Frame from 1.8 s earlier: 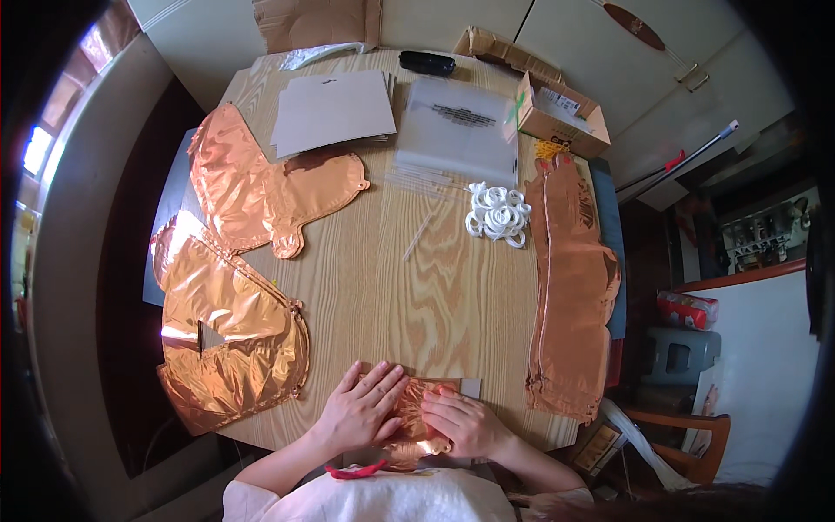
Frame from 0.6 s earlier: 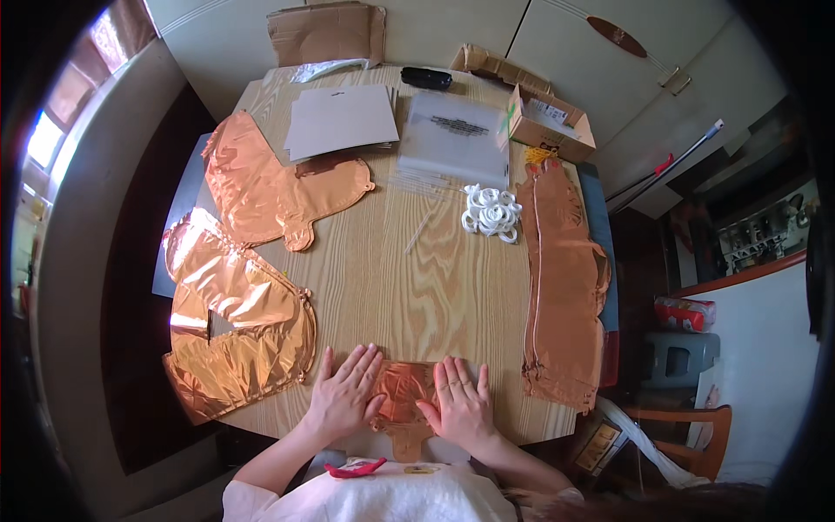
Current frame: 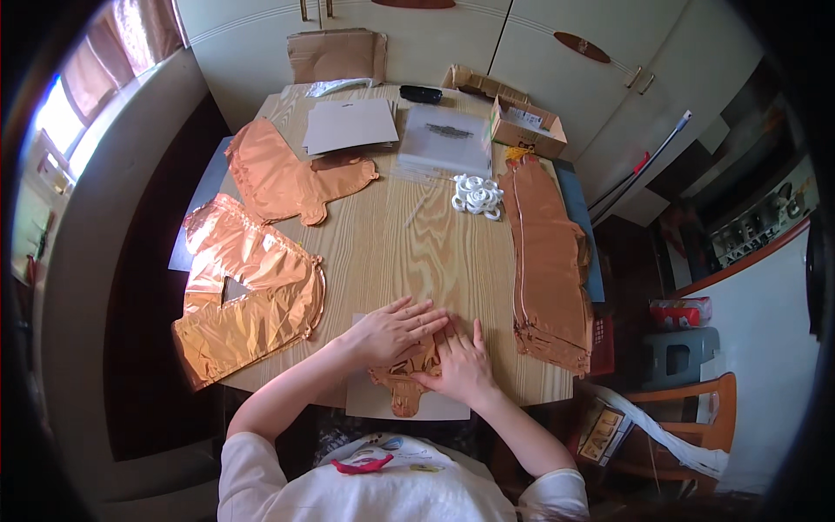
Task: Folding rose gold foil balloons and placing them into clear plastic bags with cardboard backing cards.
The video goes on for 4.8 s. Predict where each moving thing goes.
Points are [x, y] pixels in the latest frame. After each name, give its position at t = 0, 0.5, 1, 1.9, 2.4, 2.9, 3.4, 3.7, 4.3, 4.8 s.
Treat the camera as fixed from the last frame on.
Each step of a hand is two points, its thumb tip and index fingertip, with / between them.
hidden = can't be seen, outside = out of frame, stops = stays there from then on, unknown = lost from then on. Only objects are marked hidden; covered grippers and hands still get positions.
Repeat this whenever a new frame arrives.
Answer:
folded rose gold foil balloon bundle: [408, 359] [409, 357] [410, 355] [406, 356] [409, 354] [410, 350] [409, 342] stops
right hand: [414, 376]/[440, 320] [409, 399]/[422, 363] [420, 365]/[422, 357] [417, 363]/[421, 362] [416, 380]/[421, 374] [408, 417]/[417, 383] [408, 409]/[416, 374] [418, 395]/[423, 368] [428, 342]/[430, 311] [425, 356]/[432, 309]

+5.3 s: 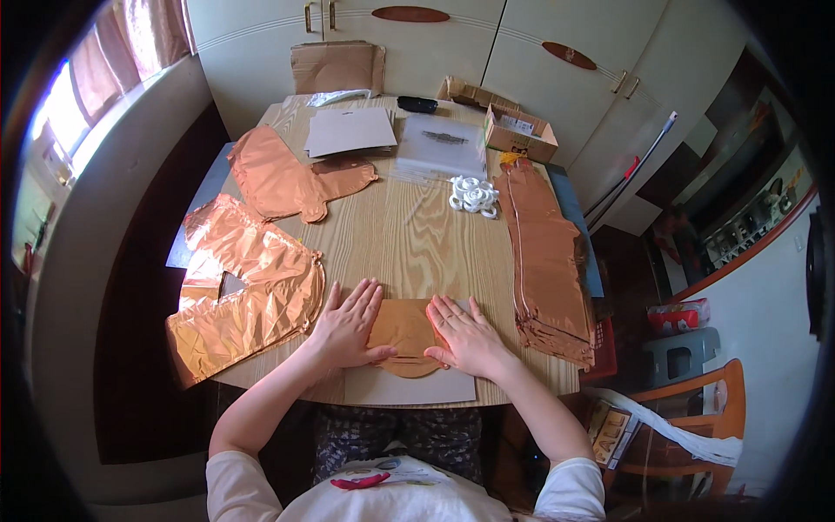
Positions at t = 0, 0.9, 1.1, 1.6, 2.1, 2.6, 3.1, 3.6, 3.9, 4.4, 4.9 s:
folded rose gold foil balloon bundle: [406, 335] [407, 335] [408, 334] [409, 337] [409, 341] [382, 384] [279, 343] [317, 358] [372, 355] [391, 353] [401, 352]
printed cardboard backing card: [410, 352] [410, 352] [410, 355] [434, 416] [582, 419] [512, 334] [466, 350] [408, 367] [389, 356] [405, 354] [411, 352]
left hand: [394, 353]/[376, 286] [424, 342]/[434, 298] [426, 342]/[438, 303] [427, 346]/[439, 307] [424, 375]/[431, 333] [379, 413]/[398, 390] [247, 353]/[260, 337] [284, 360]/[303, 348] [343, 351]/[359, 347] [367, 351]/[385, 345] [383, 357]/[392, 342]
right hand: [427, 352]/[431, 303] [425, 371]/[428, 336] [415, 414]/[412, 393] [452, 456]/[445, 450] [588, 424]/[593, 421] [556, 341]/[568, 326] [495, 356]/[484, 336] [441, 375]/[440, 351] [433, 364]/[432, 343] [411, 346]/[405, 307] [421, 342]/[412, 305]

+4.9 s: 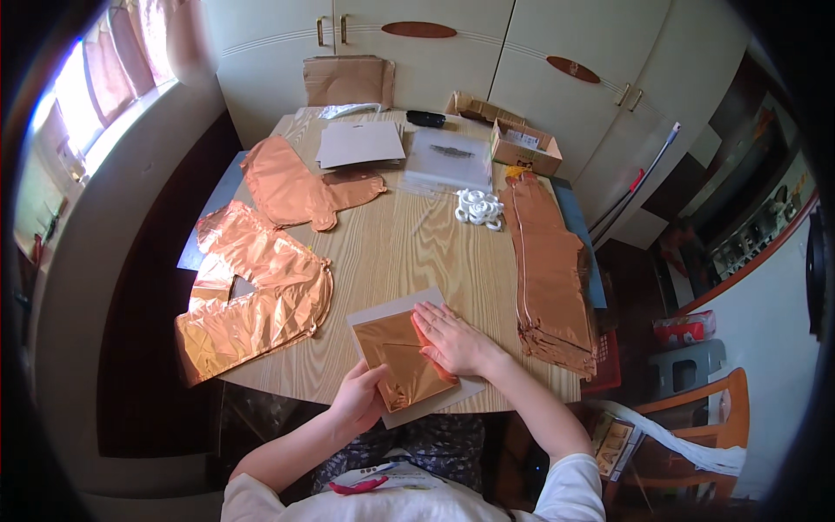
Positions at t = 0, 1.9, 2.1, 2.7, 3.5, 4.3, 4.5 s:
folded rose gold foil balloon bundle: [404, 359] [402, 364] [384, 381] [343, 389] [321, 361] [375, 410] [369, 406]
printed cardboard backing card: [414, 356] [411, 360] [393, 376] [350, 379] [328, 351] [386, 408] [380, 401]
clear plastic bag with warning text: [449, 159] [449, 159] [449, 159] [449, 159] [446, 157] [439, 307] [440, 312]
left hand: [386, 362]/[395, 349] [382, 410]/[363, 353] [361, 434]/[363, 429] [335, 423]/[342, 415] [327, 405]/[333, 409] [359, 437]/[371, 428] [353, 433]/[364, 424]
right hand: [424, 350]/[416, 313] [445, 396]/[412, 318] [433, 406]/[389, 332] [419, 219]/[416, 199] [463, 134]/[462, 134] [419, 331]/[426, 305] [427, 337]/[423, 321]

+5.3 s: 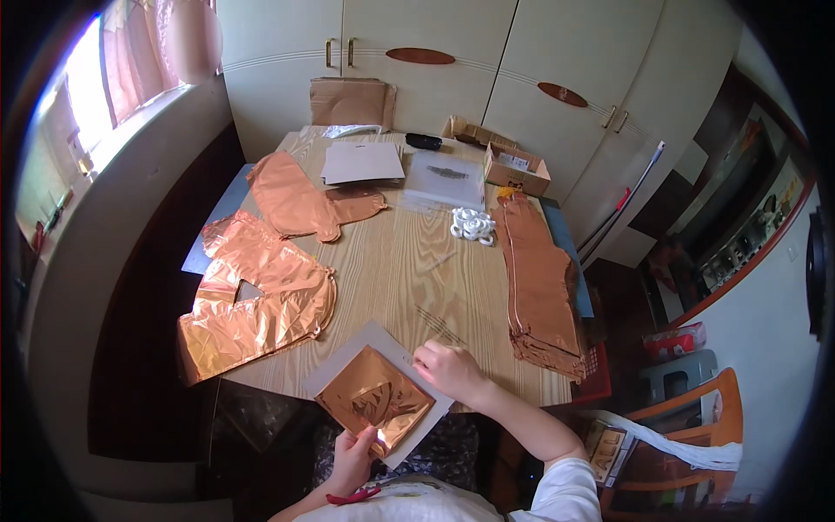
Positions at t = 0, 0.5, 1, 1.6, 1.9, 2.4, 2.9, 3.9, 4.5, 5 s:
folded rose gold foil balloon bundle: [374, 399] [377, 399] [382, 405] [375, 403] [374, 409] [378, 407] [383, 400] [390, 387] [396, 369] [392, 366]
printed cardboard backing card: [380, 394] [382, 393] [388, 394] [380, 391] [380, 398] [380, 398] [383, 391] [389, 378] [395, 360] [389, 358]
clear plastic bag with warning text: [433, 342] [424, 345] [418, 351] [403, 353] [396, 365] [392, 370] [386, 376] [389, 372] [394, 362] [389, 362]
left hand: [371, 428]/[376, 421] [382, 428]/[386, 416] [389, 435]/[393, 424] [385, 432]/[392, 425] [385, 437]/[390, 429] [355, 437]/[359, 429] [362, 436]/[362, 427] [347, 428]/[370, 430] [354, 424]/[383, 414] [373, 430]/[393, 420]
right hand: [416, 365]/[421, 360] [401, 372]/[406, 367] [384, 369]/[389, 369] [385, 383]/[390, 382] [379, 398]/[381, 396] [374, 402]/[376, 399] [376, 412]/[376, 403] [376, 431]/[375, 417] [382, 413]/[385, 403] [386, 406]/[390, 377]

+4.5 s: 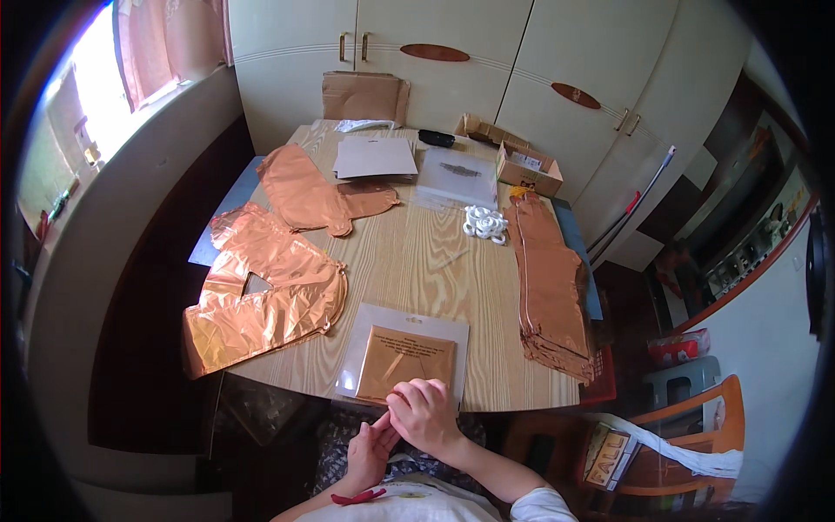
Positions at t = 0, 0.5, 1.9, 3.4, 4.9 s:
folded rose gold foil balloon bundle: [406, 367] [402, 364] [409, 346] [393, 367] [404, 330]
printed cardboard backing card: [404, 358] [400, 356] [403, 343] [390, 363] [400, 325]
clear plastic bag with warning text: [404, 359] [400, 360] [404, 348] [390, 367] [401, 327]
thin translucent straw: [450, 261] [450, 261] [450, 261] [405, 348] [445, 426]
left hand: [361, 421]/[391, 412] [380, 427]/[400, 418] [373, 367]/[380, 348] [365, 363]/[368, 355] [419, 390]/[434, 358]
right hand: [390, 411]/[394, 401] [394, 403]/[400, 374] [449, 347]/[443, 328] [420, 375]/[412, 365] [458, 440]/[452, 438]

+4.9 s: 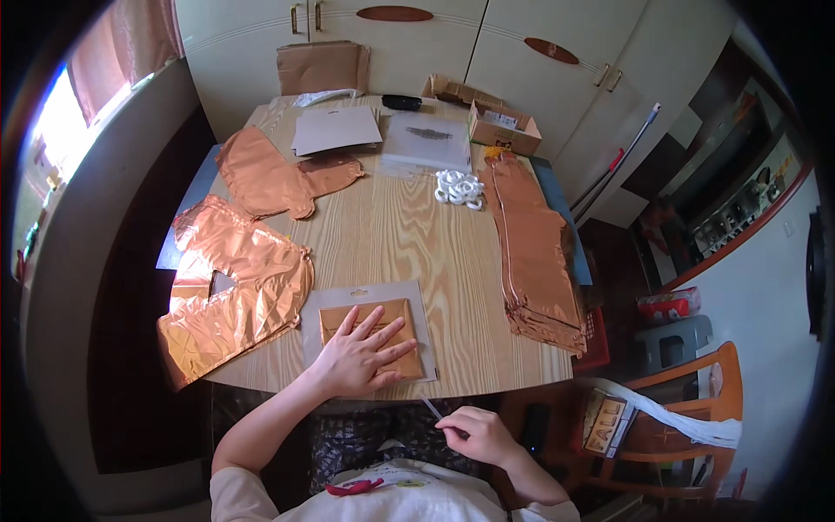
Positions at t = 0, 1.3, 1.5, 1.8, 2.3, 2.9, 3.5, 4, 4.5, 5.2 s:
clear plastic bag with warning text: [368, 339] [368, 339] [368, 339] [368, 339] [368, 339] [368, 339] [368, 339] [368, 339] [368, 339] [388, 341]
left hand: [401, 377]/[414, 341] [400, 375]/[407, 329] [383, 368]/[388, 334] [340, 380]/[345, 350] [351, 371]/[357, 340] unknown
right hand: [448, 427]/[441, 426] [421, 384]/[423, 369] [426, 378]/[430, 367] [423, 371]/[427, 358] [349, 398]/[351, 388] [354, 390]/[357, 386] [346, 387]/[352, 382] [364, 396]/[365, 396] [528, 376]/[531, 366] [450, 402]/[456, 381]

